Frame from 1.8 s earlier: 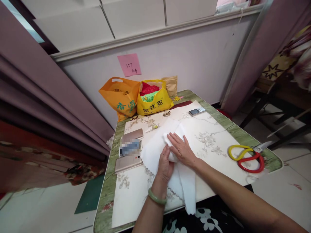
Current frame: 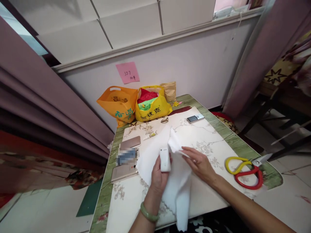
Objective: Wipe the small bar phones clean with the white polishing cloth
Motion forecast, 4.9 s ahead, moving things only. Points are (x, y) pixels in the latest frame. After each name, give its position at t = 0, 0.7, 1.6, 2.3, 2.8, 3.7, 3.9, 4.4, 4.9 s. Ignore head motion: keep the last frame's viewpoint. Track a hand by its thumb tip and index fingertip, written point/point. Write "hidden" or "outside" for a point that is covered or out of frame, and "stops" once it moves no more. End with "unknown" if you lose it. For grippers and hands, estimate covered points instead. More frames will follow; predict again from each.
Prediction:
white bar phone: (165, 159) (173, 145) (170, 145) (167, 144) (168, 148) (168, 149) (170, 146) stops
white polishing cloth: (175, 172) (183, 167) (177, 165) (174, 169) (173, 170) stops
left hand: (160, 157)/(163, 152) (170, 143)/(171, 139) (161, 143)/(168, 139) stops
right hand: (186, 158)/(180, 153) (198, 142)/(197, 145) (186, 144)/(184, 142) (179, 149)/(175, 142) (170, 154)/(167, 140) (173, 156)/(169, 145) (178, 165)/(169, 155) (177, 156)/(172, 152) (170, 156)/(168, 153)

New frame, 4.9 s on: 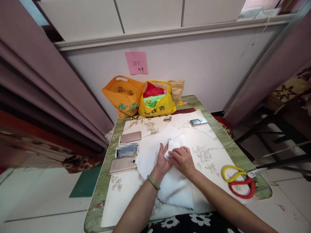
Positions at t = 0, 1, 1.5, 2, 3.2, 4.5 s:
white bar phone: (171, 146) (172, 147) (169, 148) hidden (177, 151) (173, 150)
left hand: (163, 144)/(172, 141) (164, 144)/(173, 141) (169, 146)/(171, 142) unknown
right hand: (171, 157)/(169, 154) (173, 156)/(175, 155) (180, 163)/(180, 163) (176, 156)/(178, 157) (180, 142)/(182, 148) (179, 148)/(179, 151)

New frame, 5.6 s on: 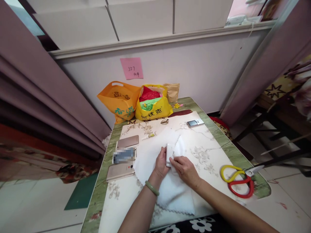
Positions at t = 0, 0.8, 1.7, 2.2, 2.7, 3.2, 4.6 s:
left hand: (165, 147)/(172, 146) (166, 147)/(171, 145) (166, 149)/(171, 146) (164, 148)/(170, 145) (166, 150)/(168, 145) (167, 149)/(175, 152) (163, 147)/(172, 149)
right hand: (174, 163)/(169, 159) (193, 145)/(192, 143) (181, 147)/(180, 147) (186, 153)/(184, 151) (175, 165)/(168, 161) (178, 146)/(178, 150) (166, 170)/(165, 153)

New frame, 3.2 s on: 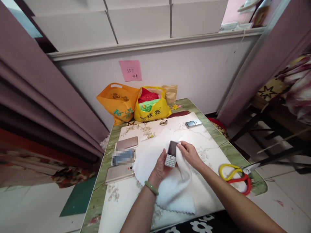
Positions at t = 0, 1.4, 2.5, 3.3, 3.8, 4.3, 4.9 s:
white bar phone: (171, 155) (166, 154) (168, 157) (168, 156) (166, 157) (166, 149) (166, 154)
white polishing cloth: (173, 175) (167, 176) (166, 177) (165, 176) (167, 176) (165, 181) (166, 176)
left hand: (167, 149)/(175, 152) (163, 148)/(171, 149) (160, 148)/(172, 147) (157, 148)/(170, 146) (158, 148)/(170, 147) (158, 149)/(171, 149) (162, 148)/(170, 147)
right hand: (178, 146)/(178, 150) (166, 171)/(165, 154) (169, 179)/(170, 156) (169, 177)/(170, 156) (165, 163)/(165, 147) (166, 177)/(163, 158) (176, 185)/(171, 172)

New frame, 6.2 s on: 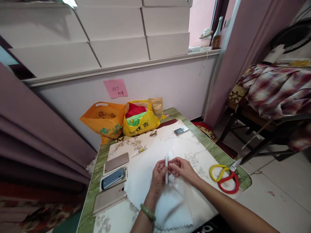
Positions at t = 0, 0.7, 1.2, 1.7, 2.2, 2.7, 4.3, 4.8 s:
white bar phone: (167, 169) (166, 163) (167, 164) (178, 127) (179, 131) (179, 131) (182, 131) (182, 131)
black and blue bar phone: (113, 178) (113, 178) (113, 178) (113, 178) (113, 178) (113, 178) hidden (131, 186)
left hand: (166, 166)/(165, 162) (159, 163)/(159, 161) (164, 166)/(163, 163) (172, 170)/(168, 162) stops
right hand: (169, 166)/(170, 164) (173, 162)/(171, 160) (174, 170)/(170, 159) (185, 129)/(180, 125) (185, 133)/(179, 128) (186, 133)/(179, 128) (149, 162)/(148, 156) (142, 155)/(142, 151)

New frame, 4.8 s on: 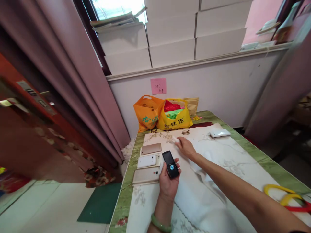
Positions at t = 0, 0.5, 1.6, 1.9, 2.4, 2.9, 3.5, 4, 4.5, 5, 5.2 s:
white polishing cloth: (194, 188) (194, 188) (194, 188) (194, 188) (194, 188) (194, 188) (194, 188) (198, 185) (203, 186) (205, 185) (201, 188)
black and blue bar phone: (171, 164) (182, 164) (185, 168) (183, 168) (181, 167) (180, 166) (180, 165) (183, 165) (191, 164) (195, 165) (194, 168)
small spray bottle: (176, 140) (199, 167) (191, 164) (191, 162) (199, 171) (180, 133) hidden hidden hidden hidden hidden
left hand: (166, 162)/(172, 159) (176, 160)/(181, 161) (178, 161)/(184, 160) (176, 162)/(183, 160) (174, 163)/(182, 161) (174, 162)/(182, 161) (174, 161)/(183, 160) (176, 160)/(184, 159) (183, 158)/(190, 156) (188, 159)/(193, 156) (187, 159)/(193, 158)
right hand: (178, 144)/(176, 141) (201, 165)/(192, 156) (191, 164)/(188, 156) (192, 166)/(188, 156) (199, 175)/(199, 159) (178, 136)/(178, 133) (180, 138)/(182, 133) (208, 170)/(208, 167) (232, 170)/(230, 164) (221, 157)/(219, 151) (203, 166)/(199, 158)

